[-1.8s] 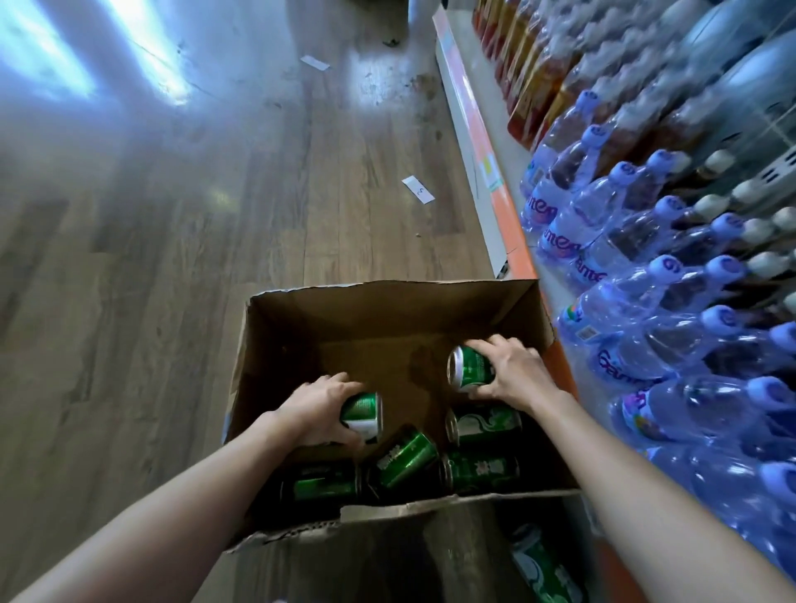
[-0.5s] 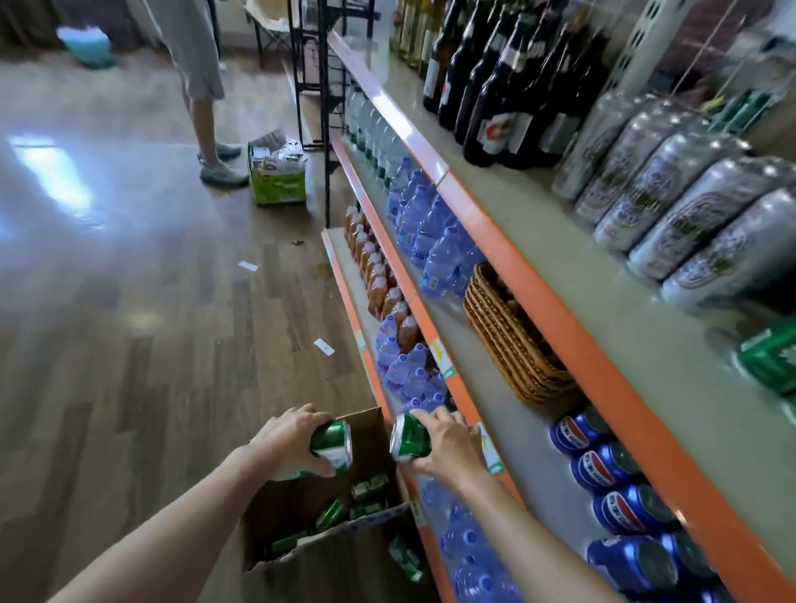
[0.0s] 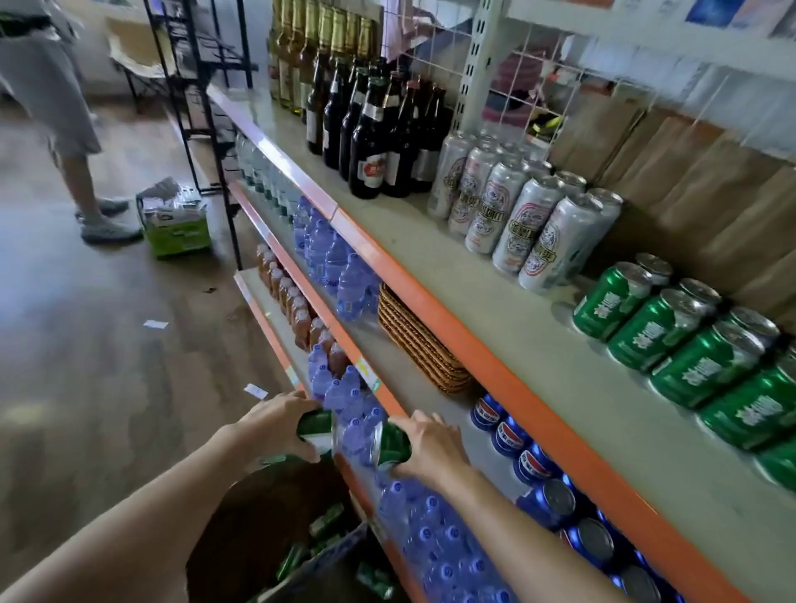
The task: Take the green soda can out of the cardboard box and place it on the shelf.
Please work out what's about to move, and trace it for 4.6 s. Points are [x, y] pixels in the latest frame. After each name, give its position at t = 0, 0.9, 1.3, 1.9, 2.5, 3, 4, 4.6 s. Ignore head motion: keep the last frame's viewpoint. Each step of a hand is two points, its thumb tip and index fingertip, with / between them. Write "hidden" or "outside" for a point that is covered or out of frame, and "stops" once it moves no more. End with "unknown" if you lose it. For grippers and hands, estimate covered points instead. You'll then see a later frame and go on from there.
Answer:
green beverage can: [302, 436] [454, 379] [550, 376] [590, 365] [594, 352] [614, 352] [666, 362] [688, 370]
green beverage can: [397, 444] [541, 521] outside outside outside outside stops
left hand: [320, 452]/[324, 408] [452, 412]/[495, 378] [556, 418]/[609, 382] [600, 402]/[637, 365] [608, 386]/[653, 349] [622, 385]/[676, 350] [632, 359]/[673, 320] [646, 371]/[708, 315]
right hand: [386, 469]/[389, 419] [543, 515]/[606, 463] [694, 573]/[783, 519] [750, 566]/outside [750, 545]/outside [662, 383]/[728, 370] [698, 381]/[698, 389] [718, 393]/[758, 385]

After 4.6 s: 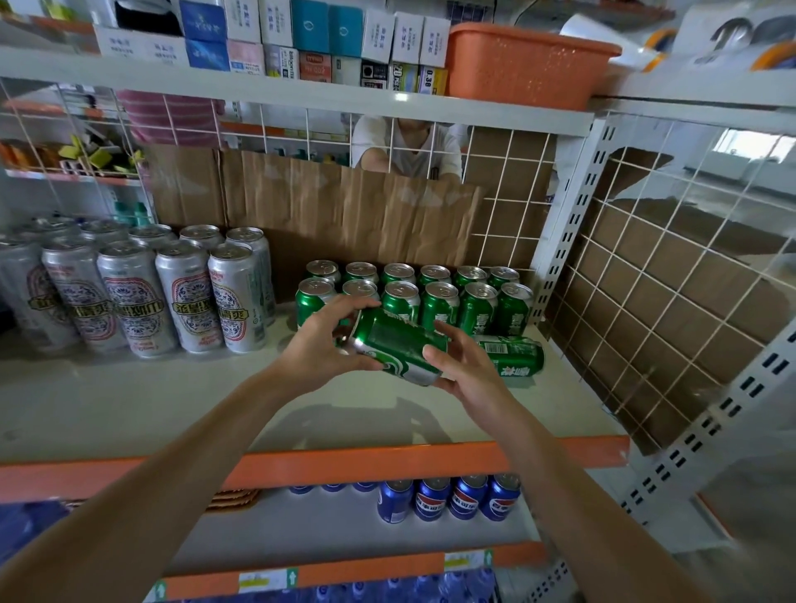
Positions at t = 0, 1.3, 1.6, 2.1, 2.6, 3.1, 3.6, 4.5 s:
green beverage can: [398, 346] [411, 333] [409, 340] [406, 346] [405, 338] [400, 339] [368, 339] [313, 352]
left hand: [380, 367]/[380, 303] [382, 327]/[380, 297] [387, 329]/[389, 295] [397, 331]/[401, 291] [405, 303]/[401, 279] [410, 297]/[406, 287] [379, 312]/[381, 292] [324, 335]/[330, 312]
right hand: [422, 348]/[430, 322] [413, 361]/[437, 328] [411, 372]/[429, 326] [412, 382]/[409, 338] [392, 375]/[417, 330] [380, 375]/[415, 329] [369, 391]/[399, 338] [388, 408]/[404, 377]

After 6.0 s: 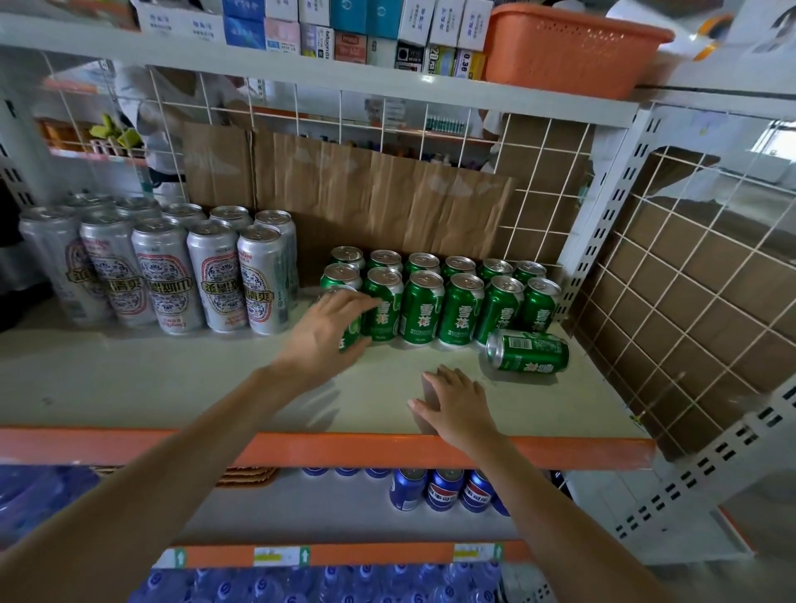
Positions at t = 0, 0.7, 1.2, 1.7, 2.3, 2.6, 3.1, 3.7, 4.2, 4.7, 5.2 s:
green beverage can: [527, 352] [527, 352] [522, 349] [521, 352] [478, 362] [451, 371] [448, 364] [462, 355] [463, 356] [460, 347] [461, 347]
left hand: [369, 335]/[373, 302] [392, 410]/[391, 370] [392, 407]/[391, 370] [393, 405]/[393, 367] [424, 397]/[407, 351] [431, 391]/[423, 335] [437, 390]/[423, 344] [447, 389]/[429, 339] [454, 397]/[439, 346] [459, 385]/[435, 342] [465, 383]/[442, 343]
right hand: [411, 397]/[425, 369] [423, 388]/[430, 364] [499, 359]/[514, 322] [518, 377]/[523, 328] [477, 380]/[478, 330] [448, 393]/[445, 337] [442, 391]/[452, 326] [470, 343]/[474, 331] [452, 340]/[460, 312] [457, 337]/[468, 314] [450, 351]/[460, 332]

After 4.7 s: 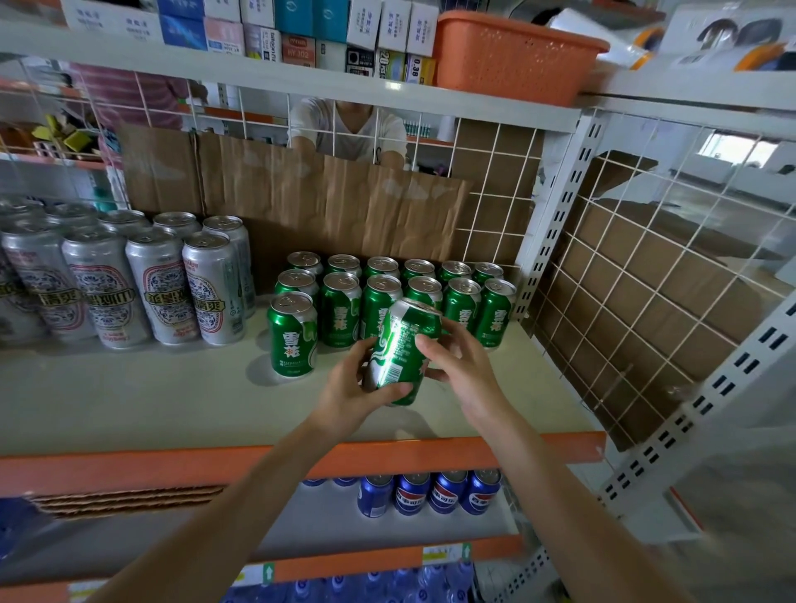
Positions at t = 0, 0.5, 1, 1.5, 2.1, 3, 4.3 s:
green beverage can: [404, 352] [406, 351] [411, 345] [408, 349] [404, 352] [356, 346] [338, 336]
left hand: [412, 389]/[390, 346] [416, 387]/[397, 348] [428, 386]/[393, 343] [418, 391]/[401, 347] [402, 401]/[392, 353] [328, 427]/[344, 397] [326, 425]/[343, 392]
right hand: [408, 341]/[420, 317] [403, 355]/[414, 336] [396, 339]/[424, 322] [411, 353]/[421, 328] [403, 365]/[412, 331] [352, 360]/[372, 323] [341, 356]/[360, 325]

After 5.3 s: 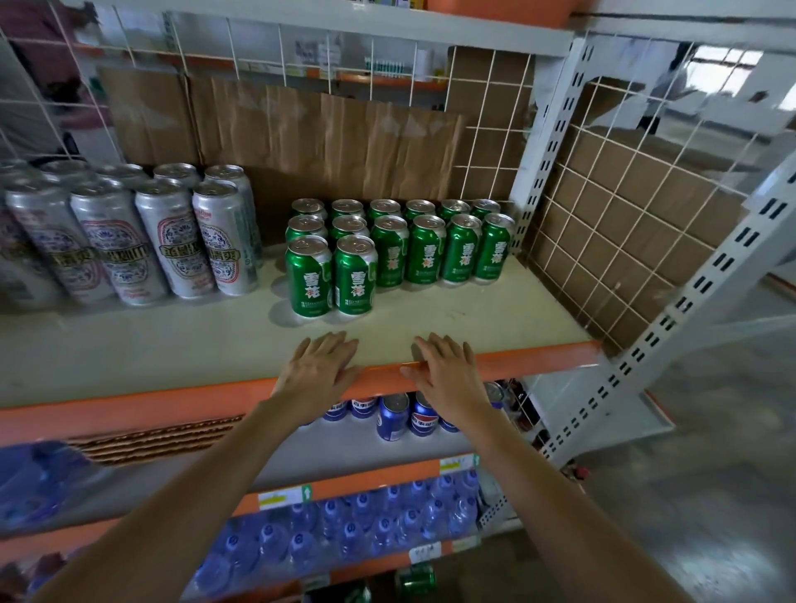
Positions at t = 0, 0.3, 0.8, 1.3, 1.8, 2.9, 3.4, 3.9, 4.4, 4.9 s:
left hand: [357, 366]/[356, 337] [370, 388]/[353, 359] [379, 509]/[349, 467] outside/[251, 588] outside outside outside outside outside outside
right hand: [398, 364]/[417, 335] [419, 385]/[422, 346] [442, 472]/[435, 419] [369, 572]/[359, 506] outside/[235, 582] outside outside outside outside outside

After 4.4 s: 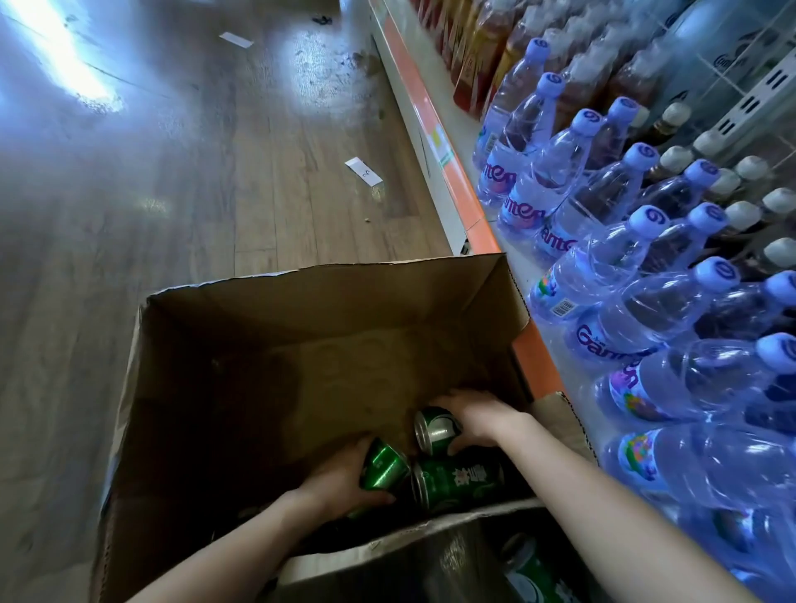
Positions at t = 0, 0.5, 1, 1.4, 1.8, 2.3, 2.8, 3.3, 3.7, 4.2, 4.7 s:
green beverage can: [377, 469] [374, 455] [337, 441] hidden hidden hidden hidden hidden hidden hidden hidden
green beverage can: [443, 429] [442, 421] [459, 402] [576, 395] hidden hidden hidden hidden hidden hidden hidden
left hand: [396, 494]/[380, 422] [390, 475]/[383, 403] [357, 458]/[365, 362] [340, 515]/[377, 294] unknown
right hand: [447, 450]/[427, 397] [445, 444]/[424, 390] [457, 434]/[440, 361] [590, 462]/[533, 305] unknown

